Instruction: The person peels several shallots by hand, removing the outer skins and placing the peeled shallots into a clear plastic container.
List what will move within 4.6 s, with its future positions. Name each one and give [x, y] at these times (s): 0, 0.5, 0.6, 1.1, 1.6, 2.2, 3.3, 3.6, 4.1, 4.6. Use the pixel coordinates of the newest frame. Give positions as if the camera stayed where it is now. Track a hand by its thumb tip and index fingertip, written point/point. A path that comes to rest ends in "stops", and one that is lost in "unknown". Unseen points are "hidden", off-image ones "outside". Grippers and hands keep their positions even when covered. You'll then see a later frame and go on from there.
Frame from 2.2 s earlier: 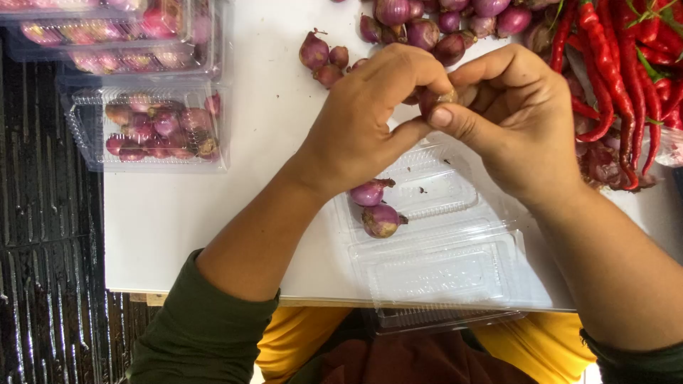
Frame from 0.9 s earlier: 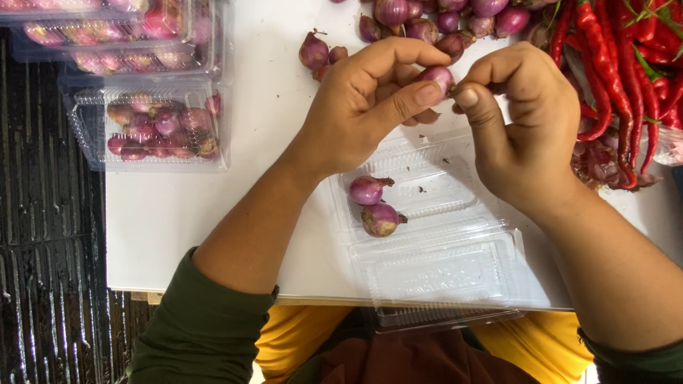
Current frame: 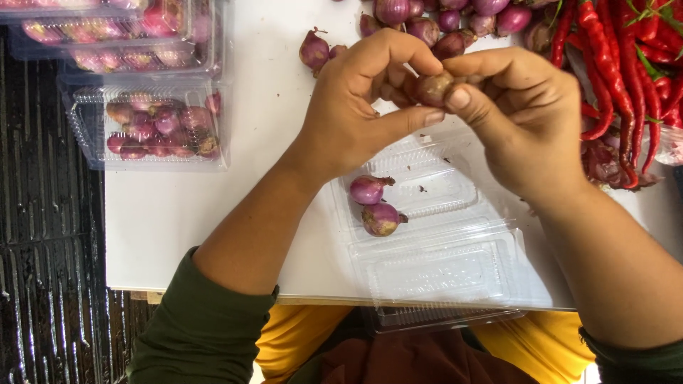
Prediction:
small purple shallot: [433, 89] [435, 83] [432, 76] [443, 93] [425, 100] [431, 120] [397, 196] stops
round reddish shallot: [450, 45] [450, 45] [450, 45] [450, 45] [450, 45] [450, 45] [450, 45] [450, 45] [445, 86] [449, 72]
small purple shallot with tan end: hidden hidden hidden hidden hidden hidden hidden [361, 69] [354, 80] [396, 87]
left hand: [446, 113]/[435, 72] [441, 106]/[440, 59] [437, 101]/[435, 50] [447, 115]/[447, 76] [441, 117]/[431, 93] [419, 140]/[412, 113] [383, 106]/[384, 104] [353, 63]/[359, 54] [345, 88]/[353, 81] [402, 99]/[420, 75]
right hand: [447, 97]/[453, 68] [481, 60]/[484, 52] [474, 67]/[467, 53] [435, 118]/[462, 75] [433, 105]/[447, 87] [415, 139]/[430, 115] [418, 170]/[411, 178] [434, 106]/[445, 31] [445, 103]/[447, 75] [447, 107]/[465, 51]

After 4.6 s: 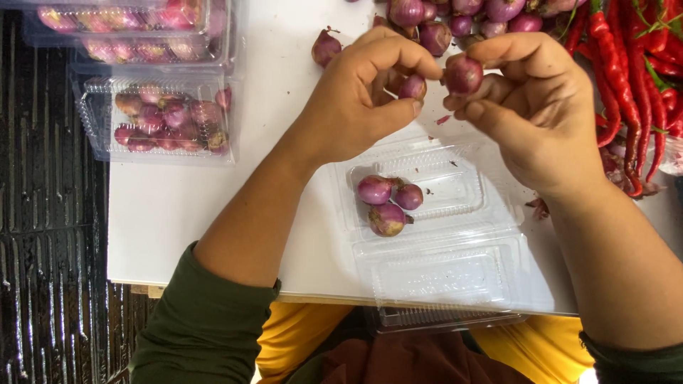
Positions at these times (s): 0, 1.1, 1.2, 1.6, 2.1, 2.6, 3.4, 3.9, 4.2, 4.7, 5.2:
round reddish shallot: [463, 75] [437, 108] [436, 109] [438, 114] [437, 114] [431, 90] [436, 99] [434, 90] [430, 96] stops
small purple shallot with tan end: [411, 87] [388, 101] [389, 101] [392, 105] [391, 104] [381, 89] [388, 97] stops
left hand: [416, 100]/[436, 77] [444, 132]/[433, 101] [444, 130]/[431, 104] [442, 130]/[436, 108] [445, 133]/[434, 107] [441, 112]/[427, 81] [445, 124]/[442, 85] [442, 114]/[435, 75] [448, 125]/[424, 83] [449, 126]/[435, 84] [431, 113]/[452, 77]
right hand: [460, 109]/[480, 55] [456, 123]/[451, 90] [452, 124]/[450, 93] [458, 105]/[449, 98] [453, 110]/[450, 99] [465, 95]/[469, 81] [485, 72]/[488, 81] [465, 95]/[468, 93] [456, 92]/[459, 98] [474, 90]/[478, 103] [480, 77]/[487, 89]

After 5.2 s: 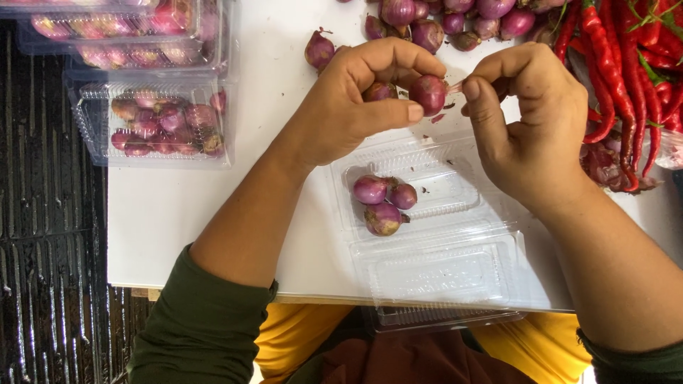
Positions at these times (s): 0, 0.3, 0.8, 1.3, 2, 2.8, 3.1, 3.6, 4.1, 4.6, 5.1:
round reddish shallot: [428, 95] [427, 94] [425, 88] [429, 92] [432, 95] [429, 80] [438, 97] [424, 90] [428, 105] stops
small purple shallot with tan end: [380, 93] [383, 90] [381, 91] [380, 91] [383, 91] [382, 109] hidden hidden hidden hidden hidden
left hand: [423, 112]/[444, 76] [413, 105]/[450, 77] [409, 90]/[452, 65] [424, 105]/[437, 72] [429, 106]/[447, 72] [418, 72]/[436, 72] [432, 100]/[434, 92] [422, 93]/[415, 83] [426, 105]/[422, 96] stops
right hand: [473, 75]/[480, 87] [466, 82]/[475, 87] [458, 91]/[465, 86] [455, 83]/[451, 81] [450, 94]/[462, 93] [452, 102]/[468, 66] [431, 121]/[461, 92] [453, 159]/[455, 150] [497, 178]/[486, 181] [442, 161]/[455, 128] [456, 157]/[454, 132]

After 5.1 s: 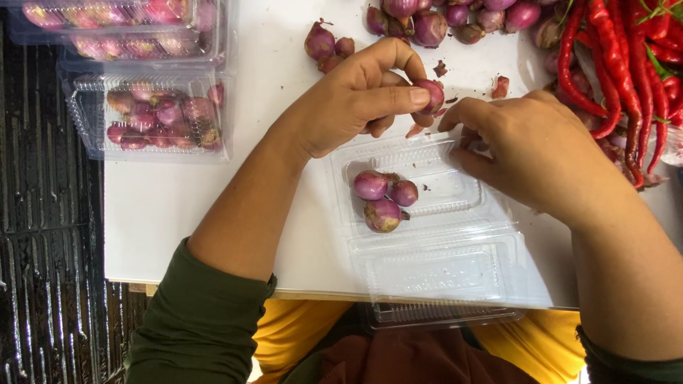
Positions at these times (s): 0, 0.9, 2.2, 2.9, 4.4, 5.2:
open clear plastic clamshell container: [430, 226] [420, 240] [419, 238] [421, 236] [419, 238] [423, 235]
right hand: [458, 153]/[456, 127] [442, 219]/[425, 138] [435, 188]/[429, 144] [446, 157]/[444, 143] [485, 222]/[464, 157] [480, 190]/[448, 133]

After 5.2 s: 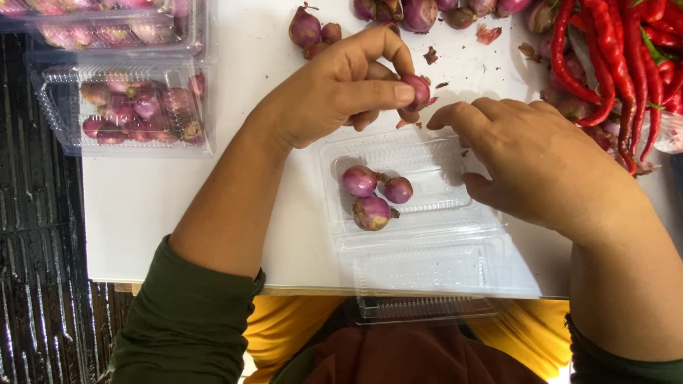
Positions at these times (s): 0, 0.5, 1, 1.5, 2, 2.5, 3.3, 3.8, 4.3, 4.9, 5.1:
round reddish shallot: [414, 93] [418, 131] [418, 132] [411, 132] [411, 131] [410, 128] [410, 128] [409, 129] [410, 130] [410, 131] [406, 117]
small purple shallot with tan end: hidden hidden hidden [381, 105] [382, 103] [381, 100] [381, 100] [379, 101] [380, 104] [381, 104] [377, 91]
open clear plastic clamshell container: [416, 228] [419, 229] [417, 229] [390, 239] [394, 234] [393, 231] [393, 231] [393, 231] [395, 231] [386, 237] [386, 237]
left hand: [412, 94]/[411, 83] [418, 133]/[422, 122] [417, 136]/[421, 122] [411, 133]/[416, 122] [413, 133]/[417, 121] [411, 130]/[414, 116] [412, 129]/[413, 120] [409, 132]/[411, 120] [410, 133]/[413, 120] [412, 132]/[413, 121] [405, 119]/[409, 107]
right hand: [474, 181]/[441, 123] [482, 146]/[454, 109] [471, 144]/[468, 98] [451, 164]/[440, 138] [453, 153]/[443, 135] [454, 149]/[440, 136] [453, 164]/[450, 139] [467, 204]/[455, 199] [459, 198]/[468, 211] [493, 103]/[486, 95] [471, 101]/[459, 89]

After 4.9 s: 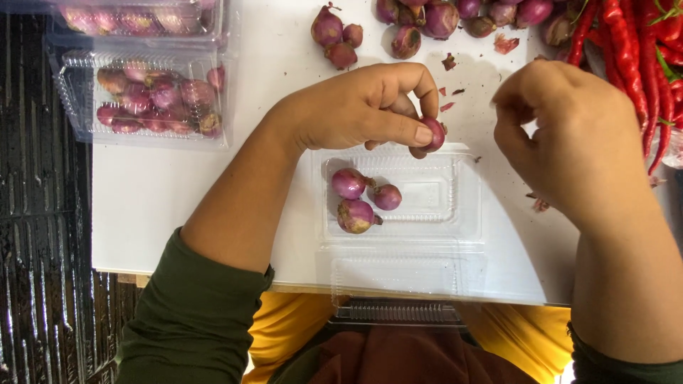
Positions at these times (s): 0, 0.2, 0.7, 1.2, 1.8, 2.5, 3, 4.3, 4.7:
round reddish shallot: [430, 134] [429, 120] [429, 75] [425, 62] [425, 64] [444, 78] [446, 85] [456, 100] [450, 109]
small purple shallot with tan end: [402, 107] [400, 93] [395, 55] hidden hidden hidden hidden hidden [398, 94]
left hand: [433, 136]/[433, 125] [428, 122]/[431, 110] [427, 72]/[429, 61] [421, 60]/[424, 46] [423, 62]/[423, 47] [437, 78]/[436, 65] [444, 85]/[436, 74] [448, 101]/[438, 80] [449, 119]/[444, 93]
right hand: [509, 112]/[503, 103] [488, 108]/[477, 96] [427, 182]/[415, 136] [426, 167]/[420, 106] [427, 129]/[466, 61] [429, 113]/[472, 91] [465, 87]/[464, 89] [486, 83]/[488, 86] [437, 141]/[481, 78]

